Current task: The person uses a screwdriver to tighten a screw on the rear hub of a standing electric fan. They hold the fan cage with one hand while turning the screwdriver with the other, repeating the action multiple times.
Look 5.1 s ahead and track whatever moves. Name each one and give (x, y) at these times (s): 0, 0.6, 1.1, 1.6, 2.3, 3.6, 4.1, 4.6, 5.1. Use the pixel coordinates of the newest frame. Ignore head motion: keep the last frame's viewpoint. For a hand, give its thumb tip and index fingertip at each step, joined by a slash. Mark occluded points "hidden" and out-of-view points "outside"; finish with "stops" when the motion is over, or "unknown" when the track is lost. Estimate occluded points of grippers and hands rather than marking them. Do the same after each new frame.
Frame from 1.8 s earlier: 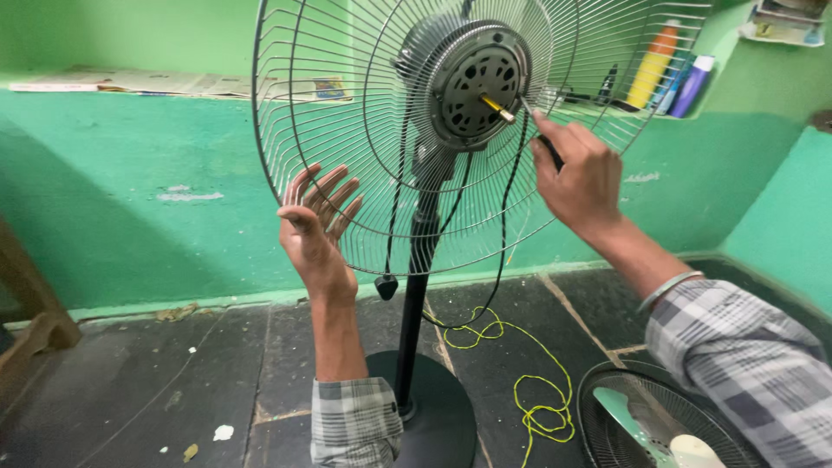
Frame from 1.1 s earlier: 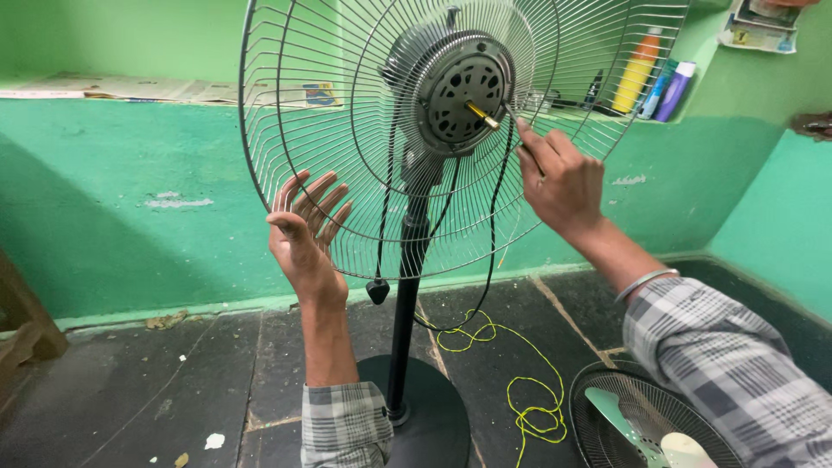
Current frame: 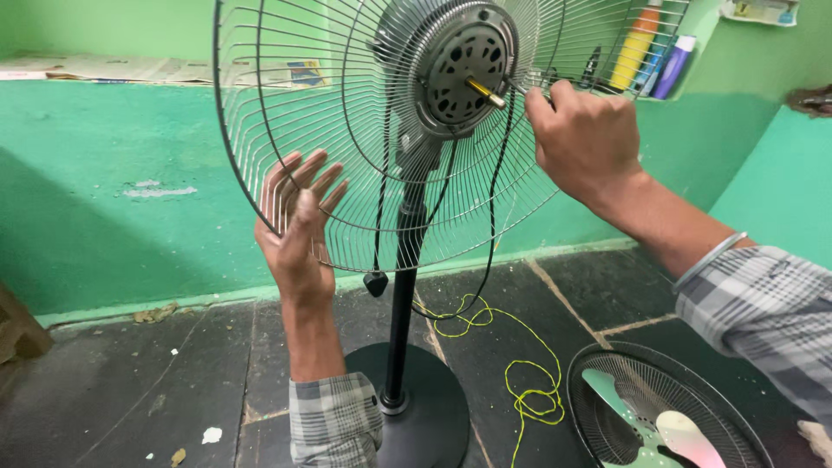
black-handled screwdriver: (536, 96) (537, 94) (537, 90) (525, 100) (481, 175) (476, 165) (492, 156) stops
left hand: (311, 199)/(296, 159) (325, 223)/(303, 159) (327, 225)/(304, 159) (315, 221)/(292, 161) (317, 217)/(294, 162) stops
right hand: (541, 115)/(544, 109) (522, 100)/(536, 90) (525, 94)/(540, 83) (518, 113)/(524, 96) (475, 183)/(469, 150) (474, 173)/(470, 143) (478, 159)/(502, 153) (474, 160)/(503, 154) (473, 160)/(508, 148)

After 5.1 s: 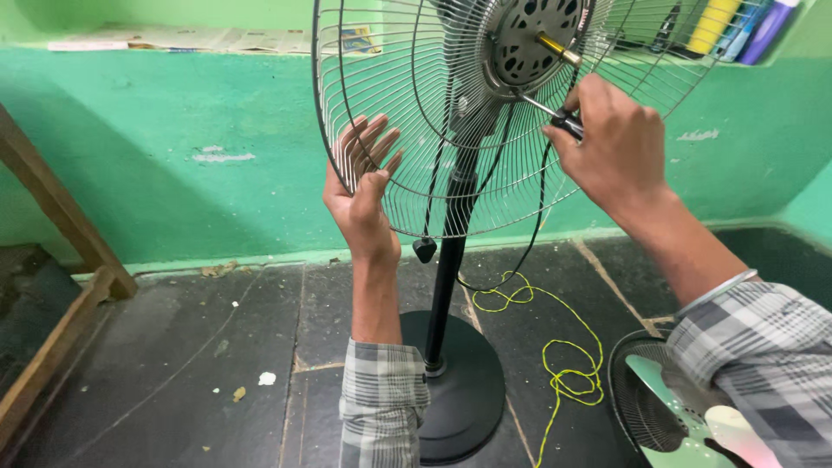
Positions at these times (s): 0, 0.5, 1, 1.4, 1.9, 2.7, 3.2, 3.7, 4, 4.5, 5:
black-handled screwdriver: (556, 118) (556, 109) (553, 110) (553, 116) (552, 122) (557, 272) (539, 304) (510, 322) (512, 318) (513, 320) (524, 311)
standing fan with wire cage: (536, 35) (529, 29) (530, 33) (530, 36) (531, 36) (528, 59) stops
left hand: (382, 174)/(360, 119) (383, 169)/(360, 119) (383, 171)/(360, 122) (381, 172)/(360, 123) (382, 171)/(360, 120) (527, 222)/(513, 201) (549, 252)/(550, 281) (496, 287)/(512, 295) (504, 293)/(517, 299) (508, 283)/(516, 301) (522, 280)/(525, 285)
right hand: (540, 125)/(579, 113) (542, 120)/(575, 115) (541, 119)/(577, 118) (541, 125)/(571, 123) (536, 133)/(569, 111) (567, 275)/(555, 261) (535, 312)/(534, 295) (509, 326)/(505, 309) (509, 323)/(507, 308) (508, 322)/(502, 314) (526, 314)/(519, 314)

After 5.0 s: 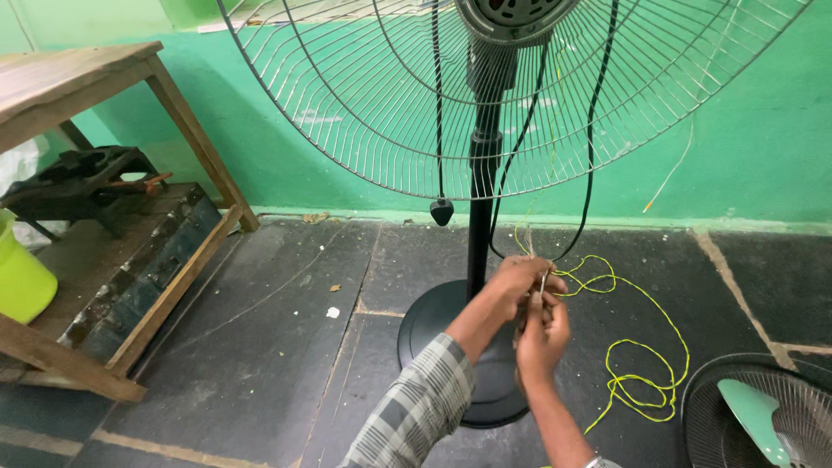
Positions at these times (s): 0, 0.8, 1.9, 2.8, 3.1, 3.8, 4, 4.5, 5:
black-handled screwdriver: (541, 294) (525, 288) (523, 83) (517, 67) (535, 64) (534, 61) (530, 56) (518, 49) (531, 57)
standing fan with wire cage: (514, 10) (514, 10) outside outside stops
left hand: (548, 261)/(554, 268) (508, 201)/(514, 197) (322, 111)/(322, 102) (319, 109)/(323, 103) stops
right hand: (536, 296)/(532, 295) (519, 293)/(517, 287) (504, 87)/(503, 39) (503, 88)/(524, 47) (520, 76)/(544, 61) (520, 72)/(552, 56) (515, 63)/(548, 63) (509, 57)/(537, 52) (518, 67)/(555, 57)

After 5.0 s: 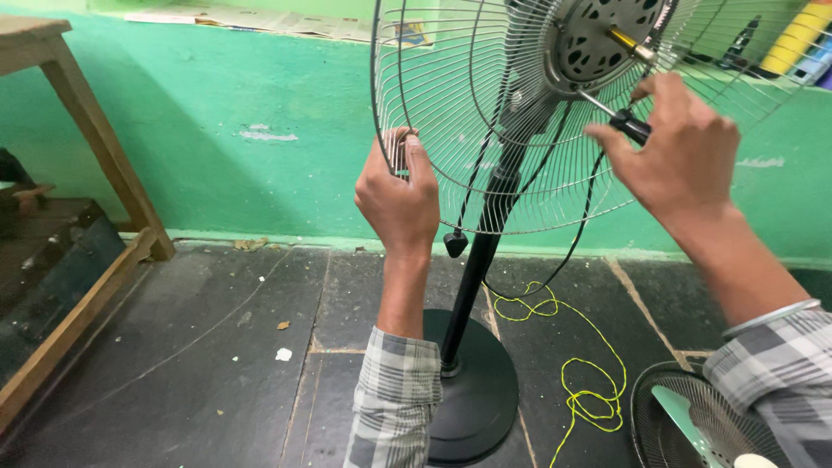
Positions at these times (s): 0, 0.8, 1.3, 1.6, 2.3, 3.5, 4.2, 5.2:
black-handled screwdriver: (618, 118) (616, 122) (615, 119) (612, 120) (613, 118) (612, 124) (605, 113) (599, 130)
left hand: (409, 137)/(407, 135) (411, 143)/(408, 137) (410, 142)/(413, 137) (408, 142)/(412, 138) (407, 143)/(409, 137) (441, 198)/(441, 134) (438, 184)/(431, 129) (441, 189)/(437, 131)
right hand: (605, 125)/(640, 122) (600, 131)/(637, 115) (599, 125)/(634, 122) (597, 134)/(631, 107) (602, 127)/(632, 120) (600, 125)/(603, 115) (601, 131)/(600, 115) (588, 135)/(595, 119)

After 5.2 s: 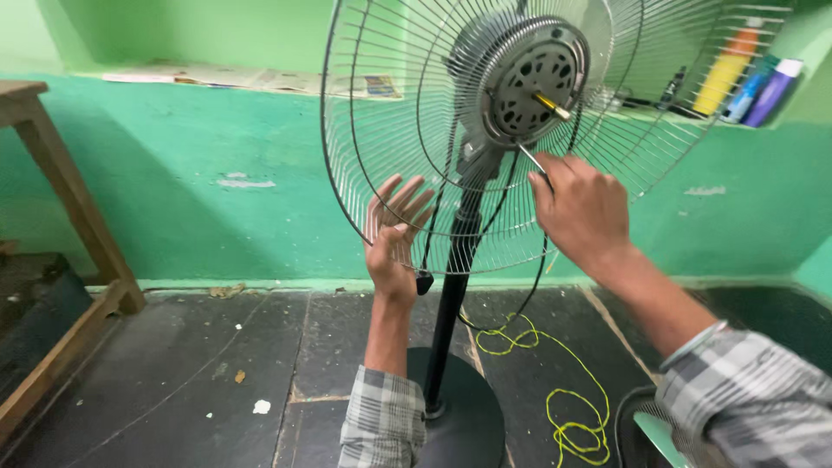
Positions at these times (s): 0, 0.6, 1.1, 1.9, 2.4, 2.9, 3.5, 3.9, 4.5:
black-handled screwdriver: (542, 170) (505, 335) (482, 344) (471, 361) (535, 133) (521, 121) (528, 124) stops
standing fan with wire cage: (533, 87) (538, 77) (534, 84) (557, 75) (548, 88) (555, 90) stops
left hand: (404, 230)/(399, 177) (388, 209)/(400, 198) (378, 212)/(375, 213) (396, 206)/(351, 183) (387, 209)/(352, 185) (381, 204)/(365, 187) (380, 201)/(370, 186) (379, 200)/(368, 183) (381, 201)/(365, 179)
right hand: (532, 175)/(537, 161) (500, 336)/(496, 322) (479, 350)/(473, 333) (472, 367)/(462, 349) (541, 172)/(539, 133) (533, 149)/(525, 110) (537, 159)/(529, 121) stops

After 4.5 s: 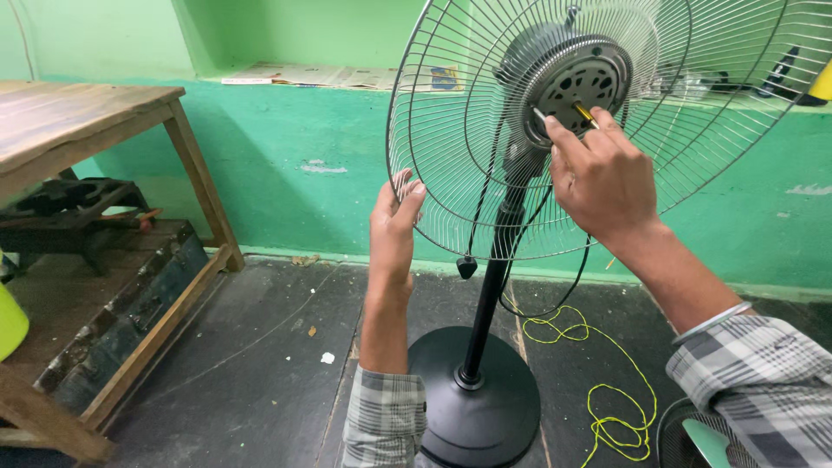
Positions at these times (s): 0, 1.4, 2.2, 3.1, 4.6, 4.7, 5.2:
black-handled screwdriver: (549, 122) (547, 122) (557, 127) (560, 129) stops
right hand: (555, 151)/(549, 117) (544, 139)/(576, 134) stops

